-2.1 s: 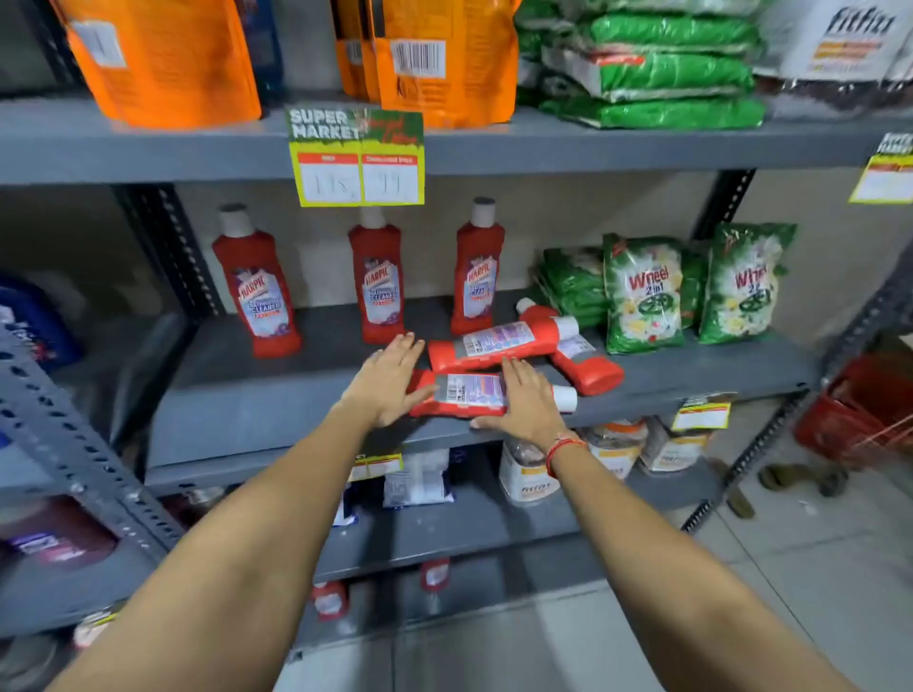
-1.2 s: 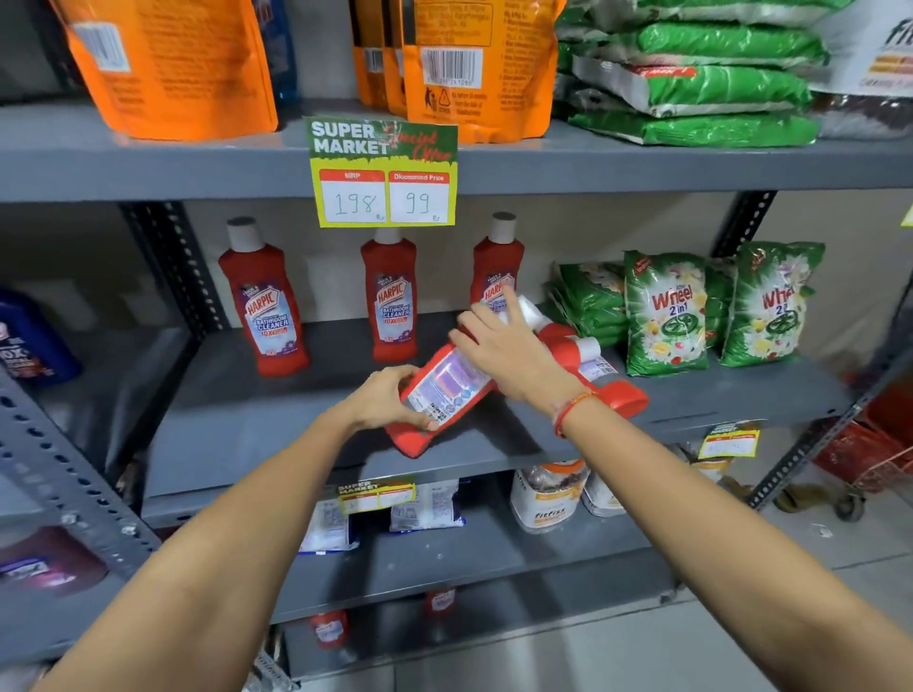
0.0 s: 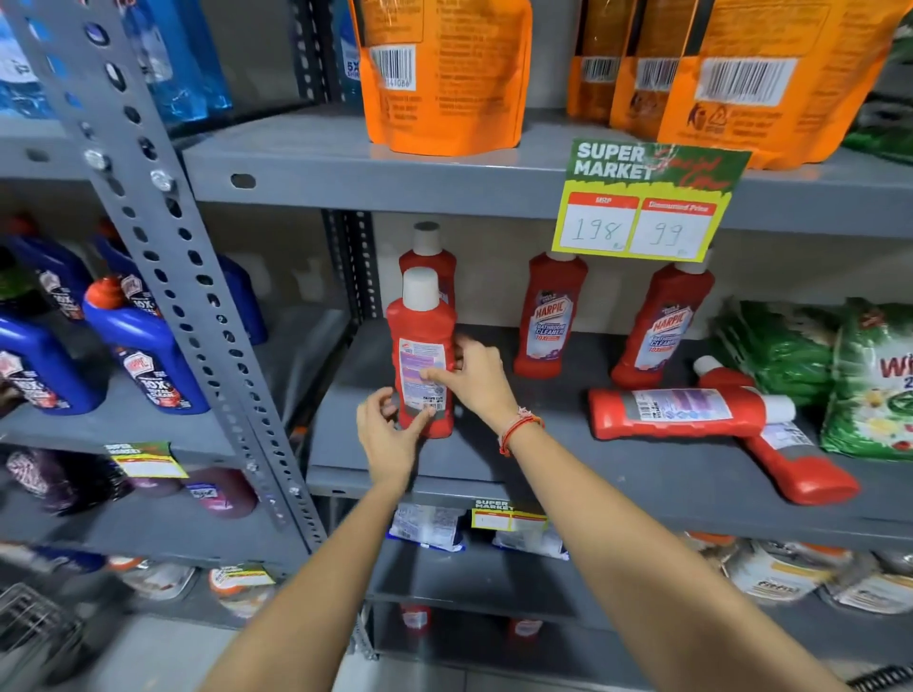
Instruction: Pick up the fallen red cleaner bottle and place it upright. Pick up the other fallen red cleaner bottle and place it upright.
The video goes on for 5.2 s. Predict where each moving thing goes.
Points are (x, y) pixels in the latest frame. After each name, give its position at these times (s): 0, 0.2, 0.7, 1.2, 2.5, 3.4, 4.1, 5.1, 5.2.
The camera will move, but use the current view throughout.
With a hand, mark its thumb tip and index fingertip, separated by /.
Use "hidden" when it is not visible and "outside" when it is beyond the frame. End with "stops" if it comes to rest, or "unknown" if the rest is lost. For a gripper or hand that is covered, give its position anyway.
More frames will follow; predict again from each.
red Harpic cleaner bottle: (685, 411) (685, 411) (685, 411) (685, 411) (685, 411) (601, 357) (567, 362) stops
left hand: (434, 412)/(399, 395) (456, 422)/(416, 398) (431, 423)/(428, 398) (411, 425)/(413, 400) (620, 394)/(606, 374) (577, 394)/(561, 367) (586, 431)/(532, 396) (545, 430)/(532, 403) (544, 430)/(533, 404)
right hand: (420, 374)/(441, 355) (418, 369)/(445, 352) (434, 389)/(451, 346) (416, 391)/(442, 365) (698, 418)/(713, 449) (595, 359)/(602, 334) (555, 374)/(567, 346) (554, 393)/(575, 376) (552, 393)/(575, 377)

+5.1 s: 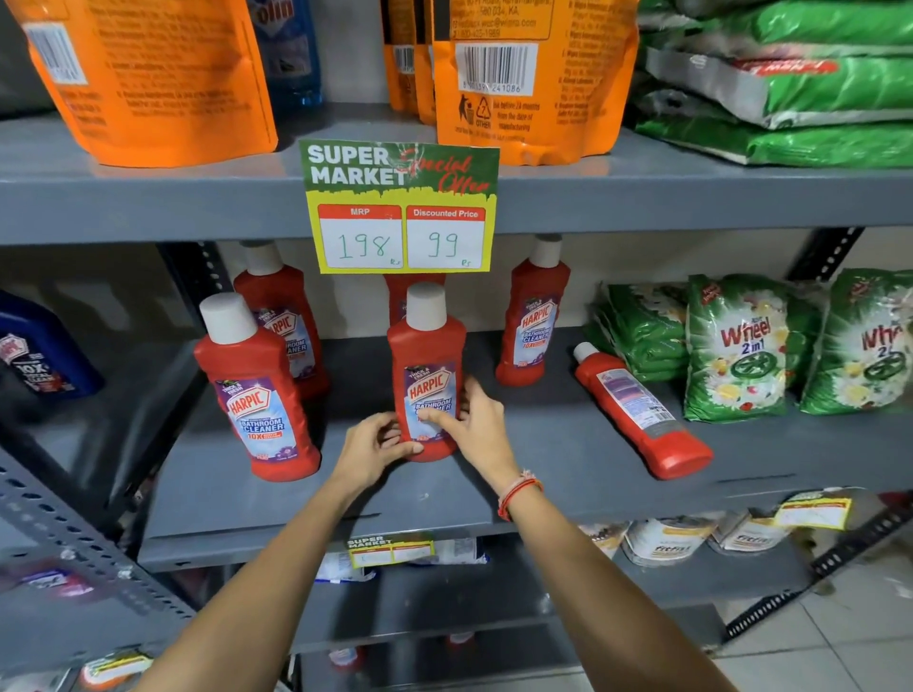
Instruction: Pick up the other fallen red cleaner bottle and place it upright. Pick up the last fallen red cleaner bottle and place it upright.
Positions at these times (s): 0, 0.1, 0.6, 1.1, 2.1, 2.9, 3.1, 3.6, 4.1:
red Harpic cleaner bottle: (641, 410) (641, 410) (641, 410) (636, 404) (582, 375) (567, 370) (564, 368) (563, 370) (574, 389)
left hand: (422, 448)/(409, 419) (421, 448)/(410, 420) (452, 447)/(446, 435) (582, 413)/(575, 406) (568, 387)/(547, 350) (580, 442)/(551, 412) (570, 438)/(550, 412) (547, 435)/(537, 408) (553, 460)/(544, 432)
right hand: (420, 410)/(446, 386) (418, 410)/(445, 387) (524, 385)/(546, 372) (613, 428)/(665, 405) (538, 422)/(587, 381) (564, 396)/(566, 415) (574, 415)/(577, 396) (555, 432)/(563, 395) (564, 453)/(571, 413)

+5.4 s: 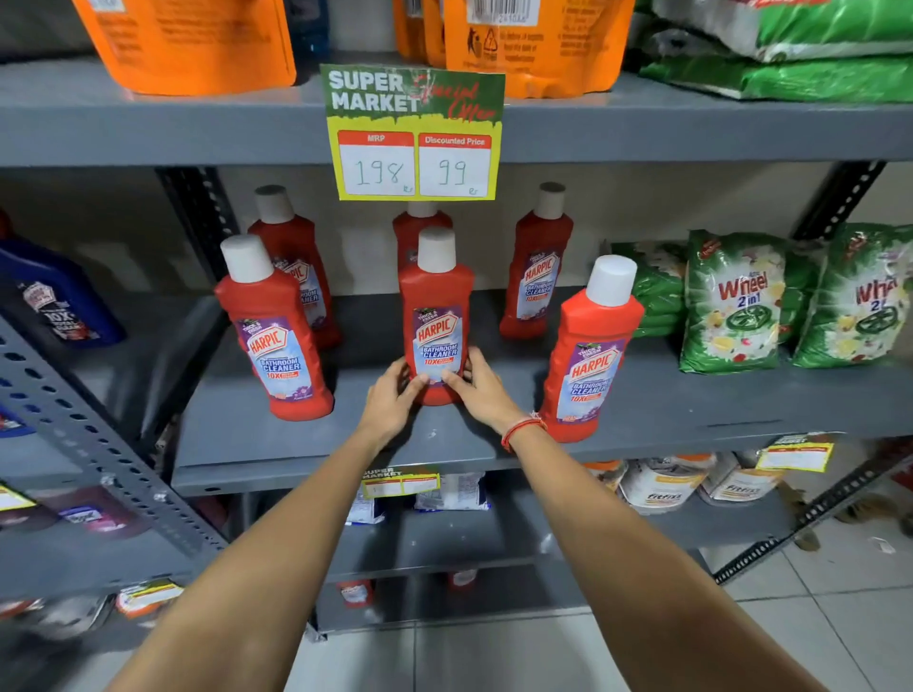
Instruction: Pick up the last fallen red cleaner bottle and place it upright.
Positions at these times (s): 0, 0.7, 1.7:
red Harpic cleaner bottle: (435, 322) (445, 356) (460, 359)
left hand: (425, 375)/(417, 358) (429, 415)/(423, 393) (286, 391)/(272, 366)
right hand: (445, 374)/(454, 355) (451, 415)/(462, 385) (304, 397)/(320, 369)

